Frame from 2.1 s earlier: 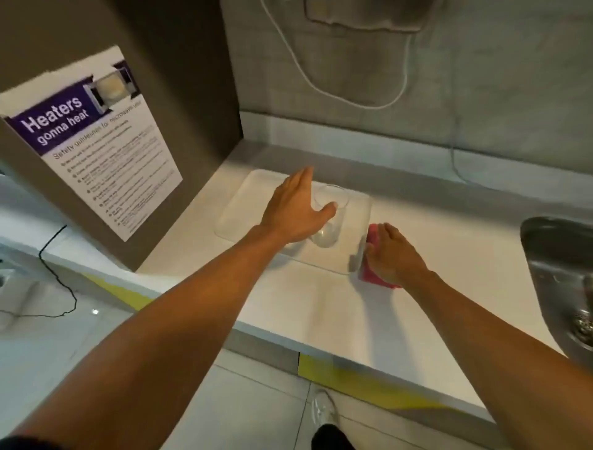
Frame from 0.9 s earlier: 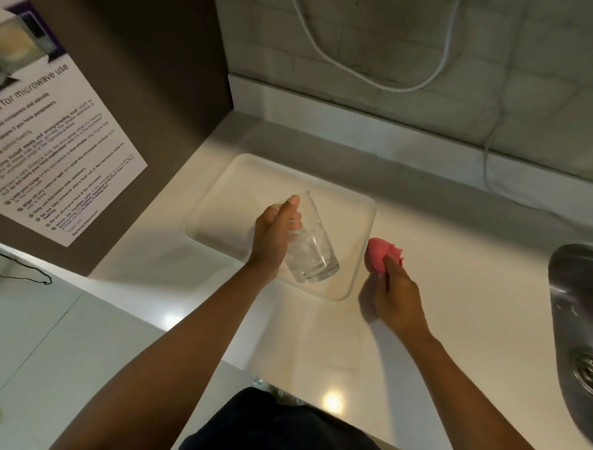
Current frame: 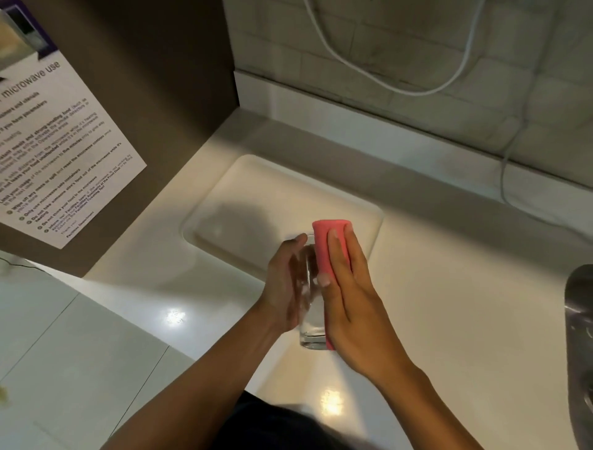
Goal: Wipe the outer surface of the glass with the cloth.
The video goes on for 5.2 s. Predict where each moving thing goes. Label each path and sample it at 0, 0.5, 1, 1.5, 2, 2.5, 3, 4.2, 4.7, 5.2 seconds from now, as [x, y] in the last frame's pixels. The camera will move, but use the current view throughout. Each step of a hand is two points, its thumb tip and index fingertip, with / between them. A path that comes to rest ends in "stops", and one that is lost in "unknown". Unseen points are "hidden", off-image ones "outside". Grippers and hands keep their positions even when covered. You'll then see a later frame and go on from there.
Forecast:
clear drinking glass: [315, 292] [305, 266] [313, 268] [308, 259] [302, 253] [289, 226] [297, 241] [287, 230] [289, 243] [290, 230]
pink cloth: [333, 274] [323, 275] [324, 244] [320, 253] [314, 231] [307, 260] [315, 256] [305, 272] [310, 270] [306, 275]
left hand: [307, 238]/[332, 252] [290, 213]/[325, 227] [299, 214]/[330, 235] [292, 203]/[326, 219] [287, 199]/[321, 223] [276, 182]/[309, 208] [283, 187]/[317, 215] [271, 186]/[304, 210] [271, 192]/[303, 219] [267, 181]/[285, 206]
right hand: [324, 275]/[331, 229] [316, 285]/[316, 232] [318, 241]/[321, 196] [312, 263]/[310, 214] [307, 231]/[313, 183] [302, 283]/[297, 223] [311, 271]/[314, 212] [303, 295]/[293, 241] [311, 284]/[305, 230] [304, 292]/[294, 244]

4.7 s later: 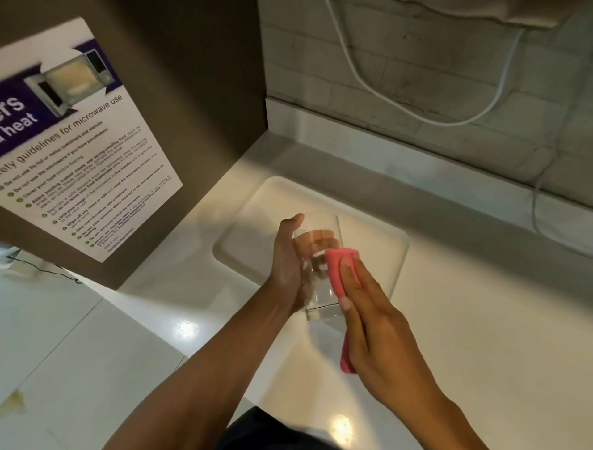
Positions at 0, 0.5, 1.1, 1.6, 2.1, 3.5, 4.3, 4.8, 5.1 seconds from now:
clear drinking glass: [320, 266] [320, 254] [331, 284] [320, 275] [326, 282] [326, 271] [336, 262] [338, 256] [344, 262]
pink cloth: [345, 297] [342, 302] [355, 273] [338, 285] [356, 273] [353, 277] [359, 261] [364, 261] [369, 260]
left hand: [305, 217]/[335, 243] [302, 205]/[316, 229] [312, 225]/[347, 250] [304, 219]/[345, 234] [308, 227]/[353, 247] [308, 219]/[354, 240] [319, 208]/[358, 232] [317, 201]/[358, 221] [325, 208]/[373, 232]
right hand: [345, 310]/[344, 258] [339, 319]/[335, 271] [358, 262]/[358, 219] [334, 302]/[328, 249] [353, 267]/[351, 222] [351, 263]/[351, 229] [356, 245]/[356, 211] [359, 254]/[363, 211] [367, 250]/[369, 212]

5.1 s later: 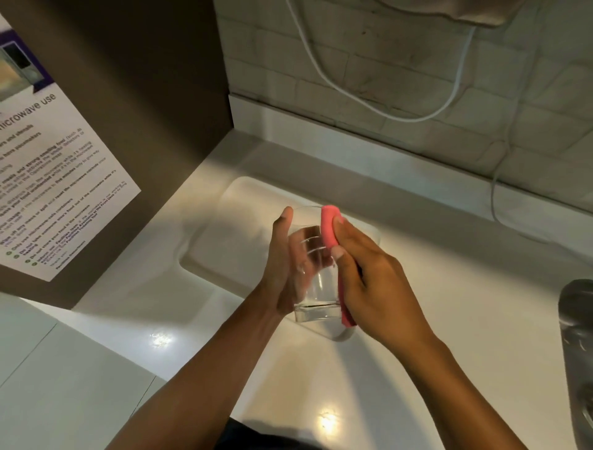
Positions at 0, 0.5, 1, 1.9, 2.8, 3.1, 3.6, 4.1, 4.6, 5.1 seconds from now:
clear drinking glass: [314, 264] [295, 251] [289, 255] [278, 248] [296, 246] [315, 263] [302, 250] [312, 264] [299, 252] [307, 263]
pink cloth: [336, 263] [321, 286] [316, 294] [325, 306] [335, 280] [329, 240] [314, 254] [332, 256] [305, 255] [326, 253]
left hand: [292, 210]/[341, 232] [272, 204]/[310, 231] [265, 208]/[299, 233] [251, 207]/[292, 223] [276, 204]/[304, 225] [294, 212]/[320, 230] [280, 203]/[314, 217] [293, 213]/[332, 226] [280, 208]/[312, 220] [289, 210]/[319, 227]
right hand: [334, 253]/[334, 213] [317, 308]/[310, 254] [314, 298]/[307, 252] [322, 297]/[314, 258] [344, 260]/[342, 224] [331, 244]/[326, 204] [307, 263]/[305, 216] [334, 224]/[342, 188] [301, 255]/[295, 211] [327, 224]/[328, 190]

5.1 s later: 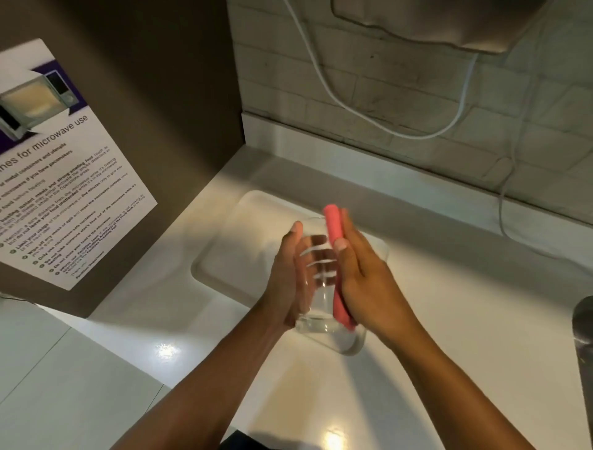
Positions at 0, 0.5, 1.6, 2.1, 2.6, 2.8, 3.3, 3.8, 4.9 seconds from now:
clear drinking glass: [317, 276] [309, 264] [306, 262] [305, 268] [322, 263] [320, 270] [323, 284] stops
pink cloth: [337, 266] [331, 279] [334, 311] [331, 309] [345, 294] [342, 290] [351, 284] [341, 273] [341, 269]
left hand: [300, 224]/[329, 240] [279, 222]/[312, 235] [279, 224]/[311, 239] [277, 230]/[308, 243] [292, 220]/[307, 236] [304, 221]/[323, 238] [318, 239]/[329, 256] [309, 230]/[333, 248] [307, 232]/[333, 248]
right hand: [338, 238]/[339, 205] [331, 258]/[329, 224] [336, 290]/[337, 252] [331, 283]/[327, 252] [349, 274]/[352, 240] [343, 272]/[348, 235] [356, 249]/[350, 226] [346, 253]/[343, 221] [344, 252]/[339, 222]

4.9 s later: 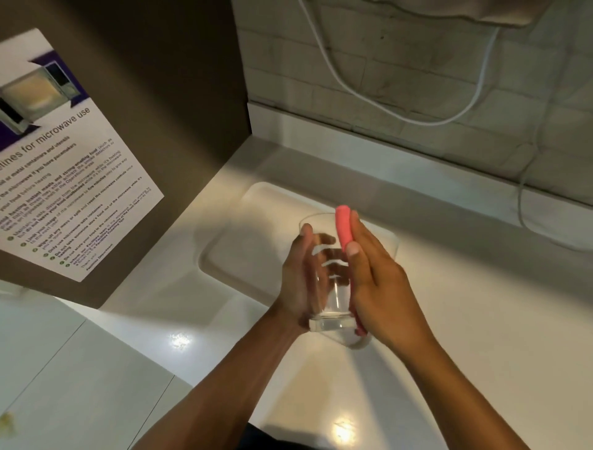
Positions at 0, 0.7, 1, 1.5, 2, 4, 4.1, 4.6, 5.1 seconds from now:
clear drinking glass: [327, 273] [330, 270] [316, 256] [308, 257] [312, 262] stops
pink cloth: [347, 262] [350, 268] [342, 298] [329, 297] [337, 301] [327, 271] [328, 269] [328, 263] [328, 263]
left hand: [312, 224]/[340, 240] [332, 221]/[336, 231] [297, 209]/[321, 229] [281, 210]/[315, 233] [283, 214]/[319, 235] [290, 226]/[317, 237] unknown
right hand: [350, 245]/[345, 213] [354, 244]/[356, 211] [345, 273]/[344, 240] [332, 281]/[328, 244] [341, 271]/[340, 234] [332, 278]/[331, 232] unknown

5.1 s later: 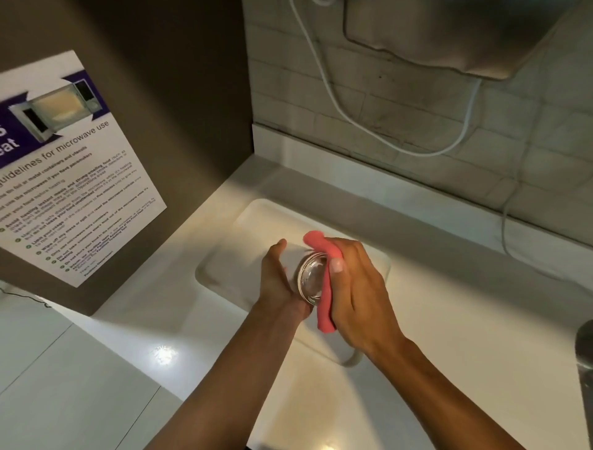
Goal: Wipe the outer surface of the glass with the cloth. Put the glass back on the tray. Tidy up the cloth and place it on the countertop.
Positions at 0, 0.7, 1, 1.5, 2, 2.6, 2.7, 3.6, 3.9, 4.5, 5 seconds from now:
clear drinking glass: [310, 274] [307, 274] [314, 283] [318, 275] [323, 267] [315, 253] [313, 259] [312, 268] stops
pink cloth: [326, 278] [325, 276] [322, 270] [327, 271] [366, 294] [400, 300] [401, 303] [384, 318] [384, 328] [411, 305] [401, 313]
left hand: [289, 238]/[315, 249] [287, 246]/[322, 255] [299, 247]/[326, 257] [303, 246]/[274, 242] [317, 224]/[296, 226] [339, 251]/[315, 216] [336, 261]/[313, 224] [332, 284]/[300, 227] [370, 280]/[362, 226] [407, 292]/[413, 280] [376, 331]/[391, 333]
right hand: [314, 272]/[312, 235] [320, 277]/[316, 245] [321, 264]/[304, 248] [316, 288]/[304, 261] [361, 257]/[341, 249] [411, 288]/[375, 269] [413, 291]/[379, 271] [400, 318]/[384, 284] [400, 323]/[389, 295] [434, 302]/[440, 290] [414, 355]/[412, 342]

